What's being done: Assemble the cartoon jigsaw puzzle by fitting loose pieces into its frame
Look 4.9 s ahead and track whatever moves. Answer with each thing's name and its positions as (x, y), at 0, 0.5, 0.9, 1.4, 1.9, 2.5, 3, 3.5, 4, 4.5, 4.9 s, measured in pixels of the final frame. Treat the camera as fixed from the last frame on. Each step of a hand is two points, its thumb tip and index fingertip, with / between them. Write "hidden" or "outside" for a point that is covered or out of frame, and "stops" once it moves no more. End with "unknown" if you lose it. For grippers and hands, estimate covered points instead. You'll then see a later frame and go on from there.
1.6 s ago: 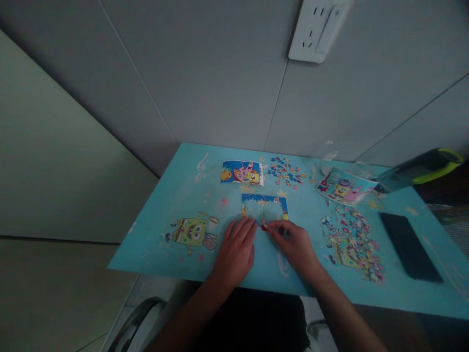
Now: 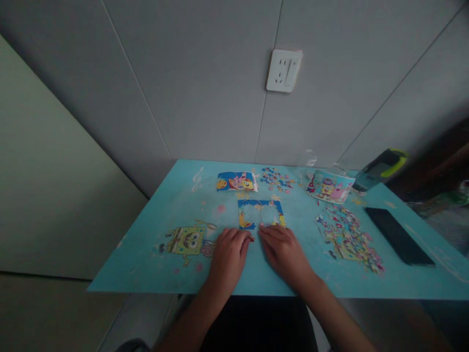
red puzzle piece: (251, 240) (253, 239) (254, 239) (255, 241) (254, 240) (257, 242) (258, 246) stops
pink puzzle piece: (260, 227) (262, 231) (256, 236) (257, 237) (256, 237) (257, 238) stops
left hand: (249, 239)/(252, 238) (252, 242)/(255, 239) (254, 243)/(254, 239) (254, 243)/(254, 239) (253, 243)/(254, 239) (255, 244)/(254, 240) (253, 245)/(255, 243) (254, 244)/(256, 243) (259, 250)/(259, 239) (258, 250)/(258, 238) (251, 245)/(254, 242)
right hand: (264, 242)/(254, 234) (265, 233)/(261, 227) (260, 241)/(259, 236) (261, 242)/(257, 242) (259, 243)/(256, 234) (261, 245)/(261, 240) (259, 253)/(259, 242) (263, 248)/(262, 237) (264, 247)/(261, 239) (263, 249)/(264, 240) (267, 245)/(266, 244)

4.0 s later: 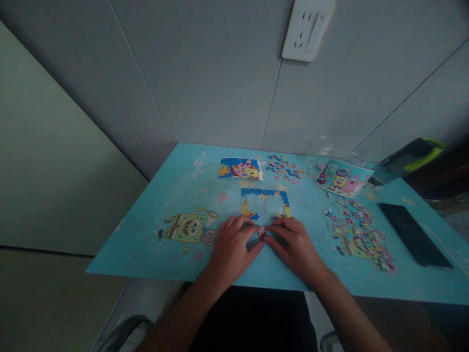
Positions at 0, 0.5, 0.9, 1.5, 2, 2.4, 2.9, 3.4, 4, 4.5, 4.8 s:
left hand: (262, 242)/(262, 231) (261, 241)/(262, 229) (254, 236)/(257, 233) (248, 232)/(255, 230) (254, 236)/(257, 231) (257, 238)/(258, 232) (259, 239)/(260, 236) (260, 240)/(259, 236) stops

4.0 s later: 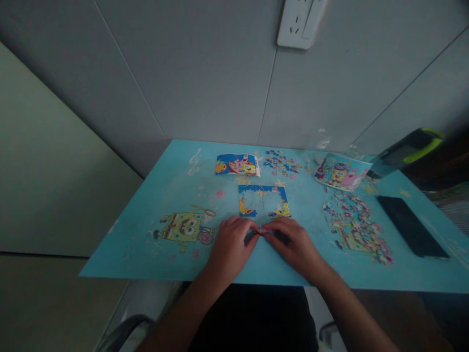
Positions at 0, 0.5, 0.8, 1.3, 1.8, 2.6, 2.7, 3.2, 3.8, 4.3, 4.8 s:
red puzzle piece: (259, 232) (259, 231) (260, 233) (262, 232) (265, 213) (265, 212) (262, 214) stops
pink puzzle piece: (263, 231) (262, 231) (263, 232) (264, 231) (268, 212) stops
left hand: (258, 235)/(258, 232) (259, 235)/(262, 232) (261, 234)/(263, 233) (262, 236)/(263, 235) (269, 214)/(268, 212) (267, 213)/(267, 209) (256, 207)/(258, 204) (256, 223)/(265, 216) (255, 229)/(265, 221) (244, 216)/(250, 213) (245, 217)/(251, 215)
right hand: (268, 235)/(262, 232) (268, 235)/(261, 233) (268, 236)/(261, 235) (267, 239)/(262, 232) (286, 222)/(280, 218) (284, 225)/(277, 219) (284, 224)/(277, 219) (270, 219)/(268, 213) (271, 221)/(263, 216) (280, 211)/(274, 206) (276, 216)/(271, 210)

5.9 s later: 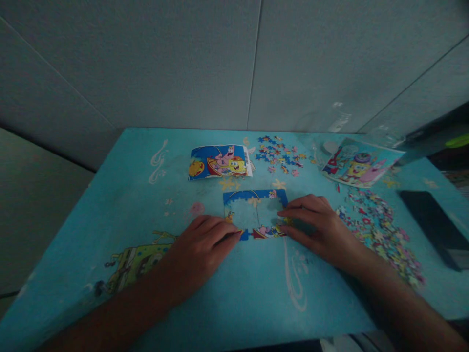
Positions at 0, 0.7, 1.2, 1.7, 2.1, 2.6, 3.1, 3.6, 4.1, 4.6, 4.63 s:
left hand: (232, 244)/(243, 237) (232, 243)/(243, 237) (232, 243)/(245, 237) (231, 243)/(244, 237) (231, 243)/(245, 237) (232, 244)/(243, 238) (233, 244)/(241, 238) (221, 225)/(225, 221) (225, 231)/(230, 225) (227, 233)/(235, 229) (227, 234)/(235, 229)
right hand: (284, 228)/(278, 216) (298, 212)/(287, 208) (296, 212)/(285, 208) (297, 212)/(286, 208) (296, 212)/(286, 209) (290, 219)/(280, 213) (283, 225)/(276, 219) stops

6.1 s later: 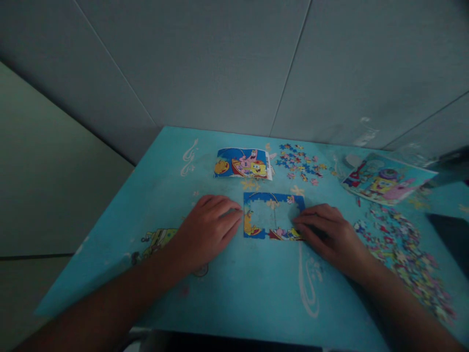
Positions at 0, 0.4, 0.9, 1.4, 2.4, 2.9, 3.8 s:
left hand: (240, 221)/(245, 217) (243, 224)/(249, 212) (255, 230)/(253, 203) (257, 231)/(253, 203) (254, 230)/(251, 203) stops
right hand: (302, 228)/(294, 224) (303, 227)/(295, 221) (287, 242)/(281, 225) (283, 238)/(278, 231) (305, 229)/(301, 207) (304, 233)/(300, 208) (298, 239)/(291, 219)

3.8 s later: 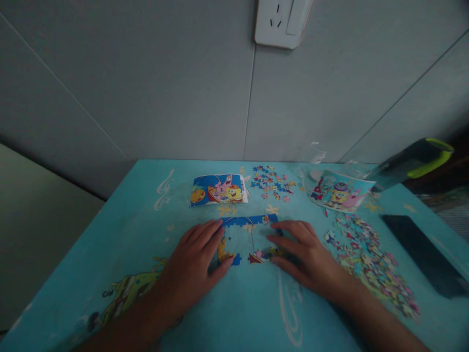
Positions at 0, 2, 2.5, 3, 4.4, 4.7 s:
blue SpongeBob reference picture: (218, 190) (218, 190) (218, 190) (220, 188) (201, 185) (200, 190)

